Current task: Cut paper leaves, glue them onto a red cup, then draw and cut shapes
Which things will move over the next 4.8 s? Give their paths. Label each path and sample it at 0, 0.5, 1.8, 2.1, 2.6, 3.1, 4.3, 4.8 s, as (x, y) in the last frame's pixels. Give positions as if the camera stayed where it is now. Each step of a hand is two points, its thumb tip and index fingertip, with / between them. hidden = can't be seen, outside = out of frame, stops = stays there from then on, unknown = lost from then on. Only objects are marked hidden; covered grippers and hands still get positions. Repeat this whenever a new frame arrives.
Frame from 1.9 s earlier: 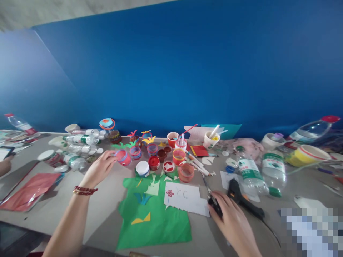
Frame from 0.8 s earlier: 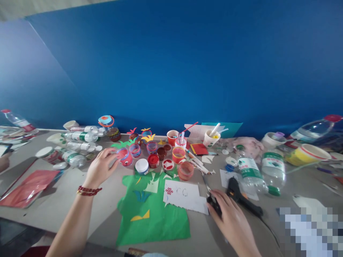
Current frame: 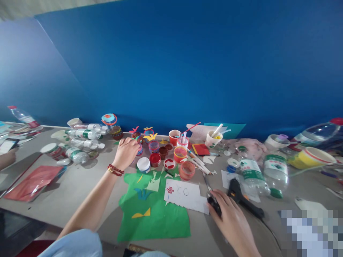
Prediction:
purple cup with yellow paper leaves: (154, 146) (154, 146) (154, 146) (154, 146) (154, 146) (154, 142) (151, 148) (74, 140)
left hand: (139, 149)/(139, 151) (138, 148)/(139, 151) (151, 149)/(153, 148) (151, 148)/(153, 147) (146, 139)/(149, 139) (152, 143)/(152, 147) (143, 160)/(148, 158) (70, 151)/(72, 150)

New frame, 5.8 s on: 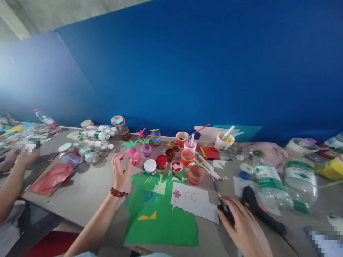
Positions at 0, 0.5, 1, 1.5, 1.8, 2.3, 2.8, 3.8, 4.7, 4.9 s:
pink cup with green paper leaves: (133, 155) (133, 155) (138, 148) stops
left hand: (131, 160)/(126, 154) (133, 155)/(134, 155) (135, 151)/(137, 149) (138, 150)/(139, 146) (141, 160)/(142, 152) (152, 170)/(149, 154) (150, 166)/(147, 152) (194, 181)/(191, 170) (177, 211)/(180, 188) (176, 210)/(183, 193)
right hand: (221, 211)/(222, 201) (221, 211)/(222, 201) (221, 210)/(223, 201) (222, 211)/(222, 201) (221, 210)/(222, 201) (222, 212)/(222, 202) (221, 211)/(222, 201) (207, 184)/(204, 172) (212, 217)/(205, 200) (216, 223)/(206, 205)

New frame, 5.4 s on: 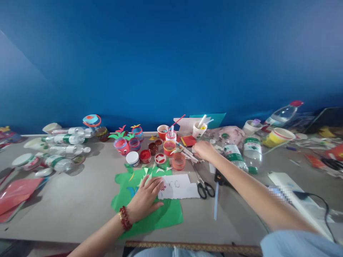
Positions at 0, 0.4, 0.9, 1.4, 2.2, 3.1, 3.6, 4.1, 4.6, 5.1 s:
pale green paper scrap: (145, 180) (145, 180) (145, 180) (145, 180) (147, 178) (149, 176) (164, 187) (168, 185) (146, 175) (148, 176)
left hand: (161, 202)/(165, 184) (157, 213)/(164, 202) (147, 188)/(149, 177) (147, 186)/(149, 180) (144, 184)/(147, 183) (145, 182)/(149, 183) (159, 194)/(165, 194) (165, 186)/(160, 189) (142, 175)/(142, 173) (143, 177)/(144, 171)
right hand: (196, 152)/(197, 152) (195, 152)/(196, 153) (195, 152)/(197, 153) (194, 149)/(196, 148) (195, 149)/(195, 148) (181, 183)/(180, 186) (171, 183)/(173, 188) (174, 186)/(177, 191) (197, 166)/(196, 167) (199, 153)/(198, 152)

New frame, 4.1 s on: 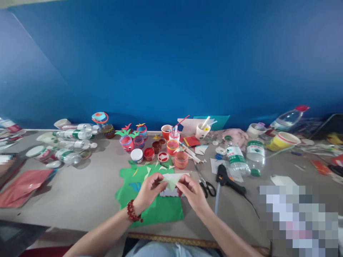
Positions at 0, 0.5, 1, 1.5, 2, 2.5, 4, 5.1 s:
pale green paper scrap: (171, 181) (150, 171) stops
small white paper piece with blue tint: (201, 150) (201, 150) (198, 149) (203, 144) (209, 146) (176, 184) (180, 188) (179, 188)
left hand: (168, 182)/(163, 185) (146, 172)/(146, 170) (146, 174)/(148, 169) (147, 175)/(149, 172) (148, 174)/(149, 177) (176, 183)/(174, 184) (174, 194)/(174, 181) (170, 192)/(176, 180)
right hand: (176, 183)/(179, 188) (199, 165)/(199, 167) (201, 154)/(200, 153) (206, 144)/(205, 146) (215, 146)/(212, 146) (192, 198)/(182, 193) (205, 157)/(203, 160) (195, 115)/(195, 116)

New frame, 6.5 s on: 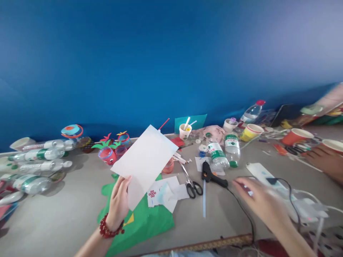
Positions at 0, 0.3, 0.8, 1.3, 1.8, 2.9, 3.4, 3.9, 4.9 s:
black-handled scissors: (191, 183) (189, 184) (200, 182) (200, 194) (170, 194) (169, 195) (169, 195) (172, 194) (171, 197)
large white paper sheet: (145, 163) (150, 164) (153, 163) (151, 161) (158, 161) (161, 168) (163, 171) (167, 176) (172, 185)
left hand: (128, 184)/(131, 178) (133, 181)/(137, 176) (136, 178)/(138, 173) (140, 178)/(140, 170) (146, 179)/(146, 171) (147, 182)/(148, 176) (149, 186)/(150, 181) (154, 190)/(156, 182) (151, 174)/(149, 178)
right hand: (236, 183)/(236, 184) (194, 192)/(197, 191) (202, 186)/(205, 185) (204, 196)/(198, 197) (174, 207)/(175, 202) (171, 203)/(179, 204) (169, 203)/(179, 205) (170, 203)/(179, 209) (171, 221)/(159, 185)

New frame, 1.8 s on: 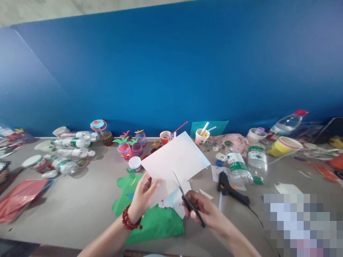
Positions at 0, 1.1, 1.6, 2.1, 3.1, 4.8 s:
large white paper sheet: (175, 163) (177, 171) (179, 175) (183, 180) (188, 190) (191, 197)
left hand: (161, 179)/(161, 172) (162, 183)/(162, 176) (164, 187)/(164, 182) (169, 192)/(170, 185) (167, 175)/(164, 179) (169, 189)/(185, 168)
right hand: (189, 213)/(189, 208) (184, 209)/(192, 212) (182, 208)/(192, 213) (182, 209)/(192, 217) (185, 227)/(173, 188) unknown

